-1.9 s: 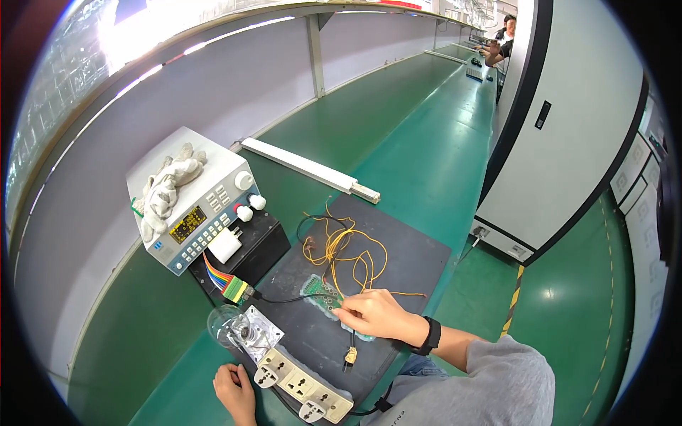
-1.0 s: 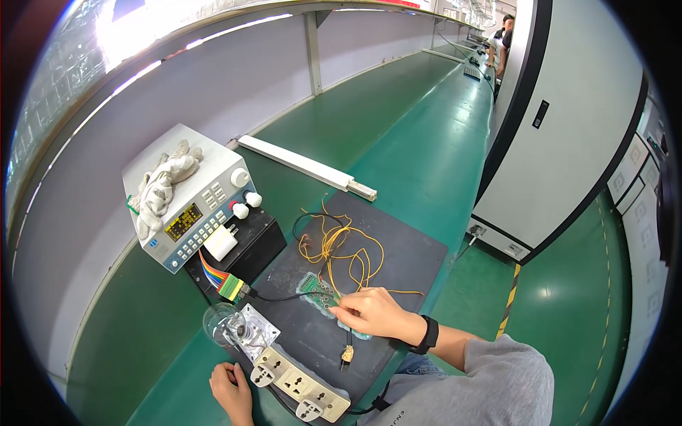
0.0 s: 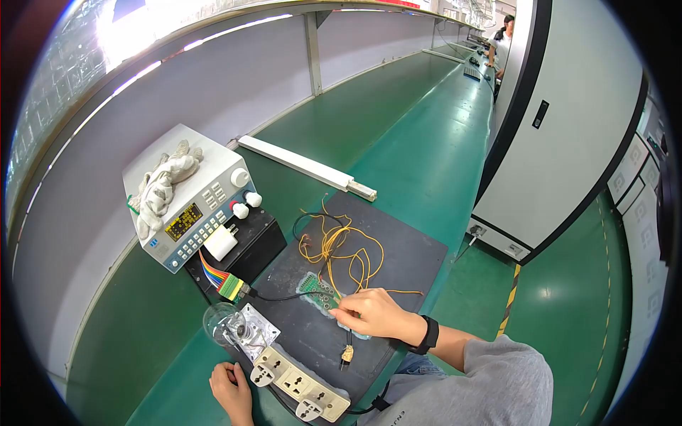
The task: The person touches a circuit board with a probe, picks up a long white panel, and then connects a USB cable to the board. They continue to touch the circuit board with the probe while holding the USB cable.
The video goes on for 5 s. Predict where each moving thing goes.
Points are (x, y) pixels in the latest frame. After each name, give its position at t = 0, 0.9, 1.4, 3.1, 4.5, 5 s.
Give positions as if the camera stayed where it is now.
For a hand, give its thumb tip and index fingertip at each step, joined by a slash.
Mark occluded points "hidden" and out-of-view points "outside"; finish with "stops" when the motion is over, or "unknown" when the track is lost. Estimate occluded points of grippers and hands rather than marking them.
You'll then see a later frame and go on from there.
right hand: (334, 313)/(350, 317) (331, 316)/(350, 318) (330, 315)/(353, 318) (338, 300)/(344, 298) (338, 306)/(341, 301) (338, 307)/(341, 302)

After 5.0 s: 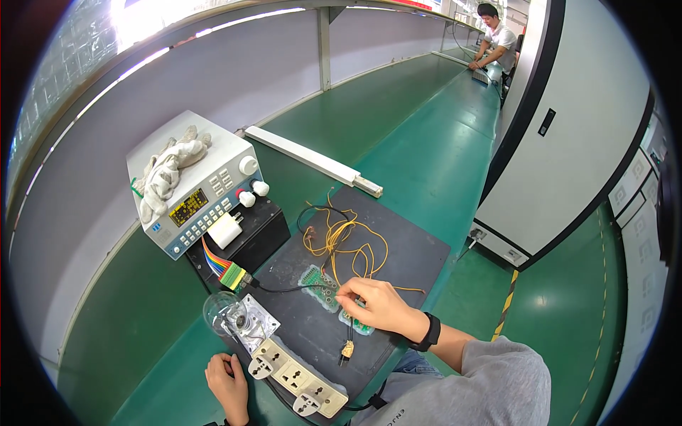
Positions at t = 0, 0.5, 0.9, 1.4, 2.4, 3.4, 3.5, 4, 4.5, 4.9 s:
right hand: (340, 301)/(343, 296) (341, 301)/(344, 297) (340, 301)/(344, 298) (340, 300)/(343, 297) (342, 300)/(345, 297) (368, 199)/(378, 193) (367, 200)/(376, 194) (366, 199)/(374, 193) (366, 197)/(374, 194) (363, 200)/(371, 199)

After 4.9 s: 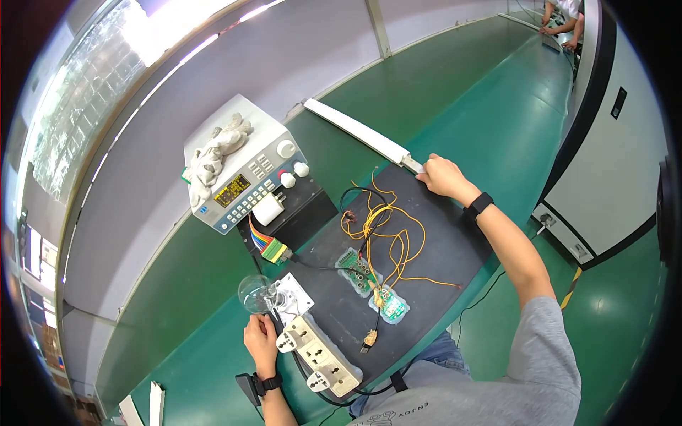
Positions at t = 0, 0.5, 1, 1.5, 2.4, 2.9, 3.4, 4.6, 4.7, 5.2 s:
left hand: (267, 318)/(265, 323) (266, 318)/(266, 324) (263, 322)/(262, 327) (253, 325)/(252, 331) (261, 324)/(255, 317) (268, 321)/(270, 322) (268, 318)/(266, 315) (276, 313)/(270, 309) (280, 313)/(273, 308) (281, 311)/(273, 303)
right hand: (420, 176)/(429, 176) (422, 168)/(434, 170) (412, 176)/(425, 178) (409, 181)/(421, 180) (420, 174)/(432, 174) (422, 173)/(434, 176) (419, 172)/(431, 174) (458, 203)/(473, 200) (466, 210)/(479, 207) (465, 226)/(475, 208)

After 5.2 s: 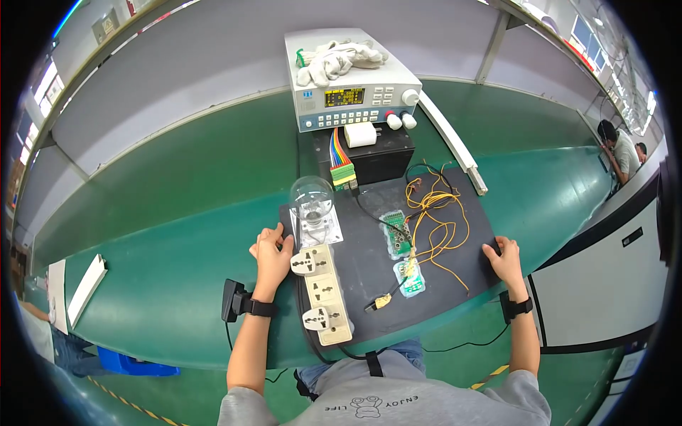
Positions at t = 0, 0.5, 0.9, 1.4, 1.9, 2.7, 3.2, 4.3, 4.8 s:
left hand: (291, 239)/(285, 228) (281, 237)/(278, 228) (274, 237)/(270, 227) (271, 240)/(268, 231) (271, 237)/(268, 226) (278, 239)/(281, 234) (280, 242)/(282, 238) stops
right hand: (485, 248)/(498, 239) (447, 317)/(491, 260) (409, 333)/(446, 275) (402, 334)/(443, 281) (405, 331)/(451, 278) (408, 285)/(416, 297) stops

